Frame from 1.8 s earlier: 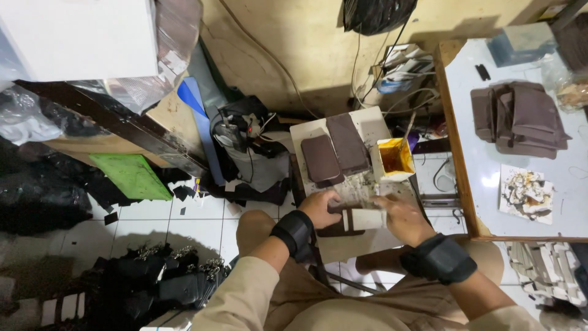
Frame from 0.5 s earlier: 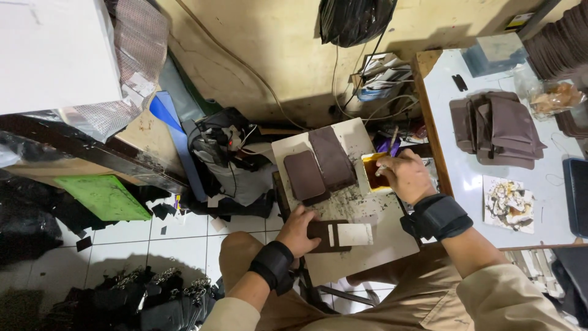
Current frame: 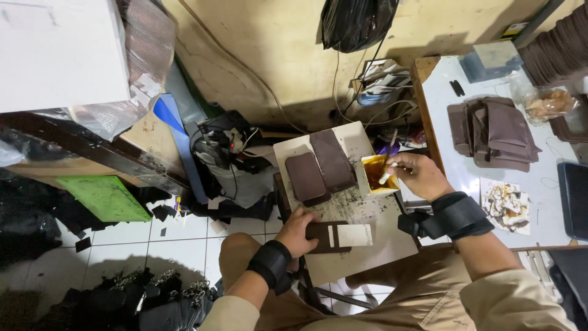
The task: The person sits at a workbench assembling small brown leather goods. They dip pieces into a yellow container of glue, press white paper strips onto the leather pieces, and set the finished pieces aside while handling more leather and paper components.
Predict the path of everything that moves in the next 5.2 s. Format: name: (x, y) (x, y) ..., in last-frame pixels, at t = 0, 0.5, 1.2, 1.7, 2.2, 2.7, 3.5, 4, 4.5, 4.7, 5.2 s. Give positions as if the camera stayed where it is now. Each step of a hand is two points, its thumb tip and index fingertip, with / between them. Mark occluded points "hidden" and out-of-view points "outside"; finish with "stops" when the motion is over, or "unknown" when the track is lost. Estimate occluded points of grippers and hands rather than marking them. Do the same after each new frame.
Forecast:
slotted brown leather piece: (328, 236) (324, 235) (326, 237) (325, 237) (323, 236) (327, 238) (328, 237) (329, 238) (329, 237) (326, 235) (297, 233)
white card strip: (354, 235) (354, 235) (354, 235) (354, 235) (354, 235) (354, 235) (354, 235) (354, 235) (354, 235) (344, 230) (312, 222)
small white glue applicator: (386, 176) (343, 215) (338, 215) (337, 228) (336, 235) (348, 217) (362, 205) (477, 174) (383, 184) (332, 205) (298, 211)
left hand: (319, 238)/(317, 222) (318, 236)/(317, 218) (319, 238)/(317, 222) (319, 239)/(317, 222) (317, 238)/(315, 222) (321, 242)/(318, 223) (321, 240)/(320, 223) (324, 237)/(320, 224) (323, 234)/(319, 225) (320, 232)/(317, 220) (295, 231)/(294, 218)
right hand: (384, 171)/(381, 164) (345, 213)/(341, 205) (338, 216)/(334, 209) (340, 230)/(338, 224) (340, 239)/(334, 231) (345, 224)/(342, 214) (366, 198)/(357, 185) (484, 161)/(467, 159) (388, 163)/(380, 175) (332, 182)/(328, 187) (296, 200)/(293, 198)

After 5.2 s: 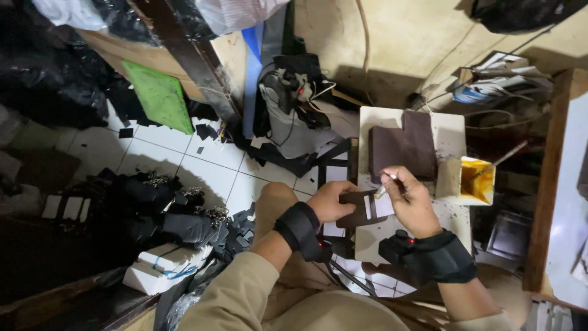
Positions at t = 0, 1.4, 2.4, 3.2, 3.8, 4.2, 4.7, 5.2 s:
slotted brown leather piece: (358, 209) (325, 212) (321, 207) (327, 203) (374, 223) (382, 221) stops
white card strip: (384, 205) (348, 200) (351, 186) (362, 186) (409, 228) (404, 223) stops
small white glue applicator: (381, 189) (341, 197) (343, 205) (357, 206) (478, 180) (467, 180) (462, 205) (409, 203)
left hand: (358, 206)/(360, 193) (322, 209)/(338, 197) (317, 202)/(334, 189) (324, 204)/(339, 189) (375, 221)/(382, 206) (381, 216)/(380, 200) (377, 218)/(374, 206) (381, 219)/(381, 202)
right hand: (384, 178)/(381, 173) (344, 196)/(339, 191) (345, 205)/(341, 200) (361, 210)/(352, 203) (476, 181)/(479, 171) (465, 180)/(468, 174) (465, 201)/(461, 195) (403, 204)/(405, 195)

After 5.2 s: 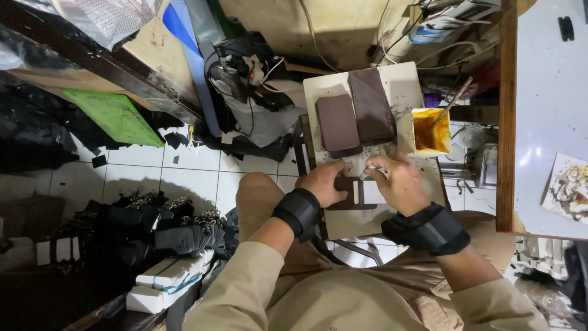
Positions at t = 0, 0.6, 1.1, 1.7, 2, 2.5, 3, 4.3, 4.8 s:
white card strip: (373, 192) (373, 192) (373, 192) (373, 192) (373, 192) (373, 192) (384, 173) (362, 167) (362, 167)
small white glue applicator: (371, 169) (363, 178) (365, 195) (363, 200) (364, 194) (364, 203) (449, 139) (396, 185) (380, 184)
left hand: (349, 192)/(346, 175) (348, 193)/(345, 177) (348, 191)/(345, 176) (346, 192)/(343, 176) (346, 192)/(344, 177) (345, 193)/(344, 175) (343, 194)/(341, 186) (347, 193)/(338, 181) (337, 193)/(342, 175)
right hand: (366, 171)/(365, 163) (365, 179)/(364, 172) (364, 197)/(360, 190) (366, 202)/(359, 196) (365, 196)/(361, 189) (365, 204)/(360, 197) (452, 138)/(458, 130) (401, 180)/(399, 170) (385, 178)/(383, 170)

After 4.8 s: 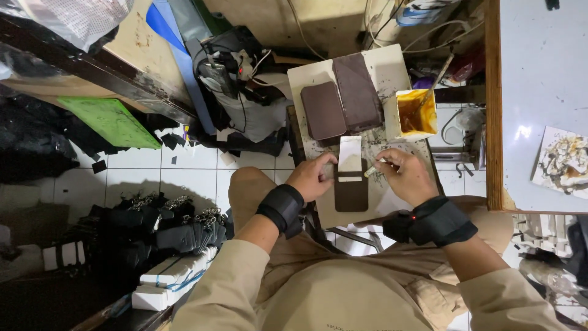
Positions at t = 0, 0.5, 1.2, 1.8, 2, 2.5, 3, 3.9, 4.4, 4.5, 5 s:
small white glue applicator: (373, 169) (371, 179) (380, 185) (346, 174) (346, 174) (346, 190) (391, 155) (398, 149) stops
plain brown leather panel: (322, 110) (322, 110) (322, 110) (322, 110) (322, 110) (322, 110) (322, 110) (331, 106) (406, 174) (397, 187) (365, 208)
left hand: (331, 181)/(335, 163) (331, 180)/(334, 163) (329, 170)/(335, 160) (329, 165)/(342, 158) (333, 163)/(344, 159) (331, 160)/(344, 158) (331, 161)/(340, 152) (372, 132)/(365, 106) (375, 230)/(388, 209) (374, 205)/(363, 175) (354, 201)/(343, 198)
right hand: (378, 164)/(375, 155) (375, 177)/(373, 168) (383, 189)/(377, 180) (348, 175)/(344, 166) (347, 175)/(343, 166) (349, 193)/(344, 184) (395, 167)/(400, 165) (407, 171)/(407, 162) (390, 173)/(386, 168) (382, 185)/(379, 191) (376, 196)/(375, 201)

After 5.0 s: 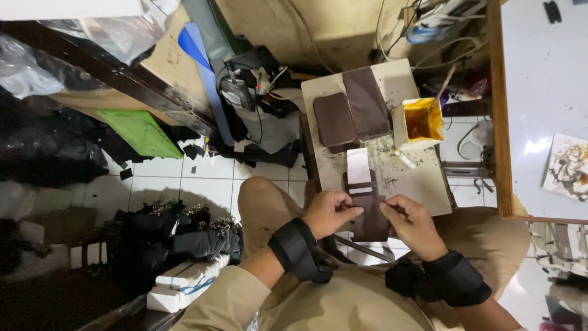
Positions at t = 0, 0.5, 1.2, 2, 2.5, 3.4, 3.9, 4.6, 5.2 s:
plain brown leather panel: (369, 217) (361, 205) (361, 205) (363, 202) (359, 204) (364, 207) (369, 210) (371, 211) (372, 213)
glue-stained paper with scraps: (568, 167) (568, 167) (568, 167) (568, 167) (568, 167) (568, 167) (574, 170) (536, 159) (536, 159)
left hand: (360, 211)/(350, 208) (350, 199)/(344, 201) (349, 198)/(342, 202) (347, 203)/(345, 193) (340, 209)/(347, 188) (372, 241)/(380, 207) (368, 240)/(381, 208) (373, 232)/(384, 200) (373, 230)/(384, 197)
right hand: (382, 207)/(381, 212) (372, 197)/(383, 200) (370, 198)/(381, 199) (372, 190)/(392, 180) (371, 186)/(396, 177) (374, 189)/(380, 187) (517, 183)/(548, 163) (561, 175)/outside outside

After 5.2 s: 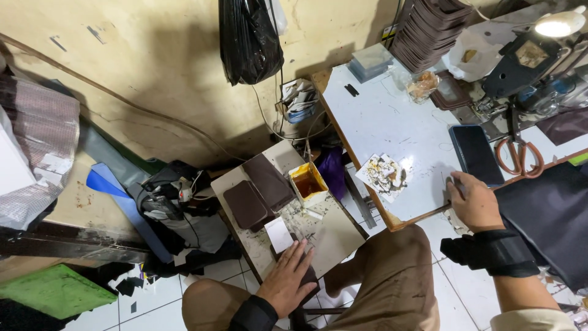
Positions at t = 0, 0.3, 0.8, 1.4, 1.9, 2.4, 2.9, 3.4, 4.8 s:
white card strip: (278, 234) (278, 234) (278, 234) (278, 234) (278, 234) (307, 233) (318, 230) (324, 222) (321, 246)
plain brown leather panel: (300, 268) (299, 268) (302, 270) (302, 267) (303, 269) (306, 269) (301, 261) (300, 264) (282, 280)
black smartphone: (475, 154) (476, 145) (479, 132) hidden hidden hidden hidden hidden hidden
left hand: (316, 282)/(313, 248) (316, 284)/(311, 249) (296, 274)/(289, 246) (286, 267)/(285, 255) (287, 260)/(271, 245) (303, 259)/(289, 238) (305, 259)/(301, 254) (299, 261)/(277, 278) (290, 263)/(285, 266)
right hand: (451, 186)/(453, 174) (456, 176)/(459, 163) (451, 166)/(456, 153) (305, 252)/(299, 238) (313, 272)/(307, 238) (307, 235)/(309, 229) (311, 230)/(314, 225) (326, 226)/(321, 214) (321, 251)/(318, 242)

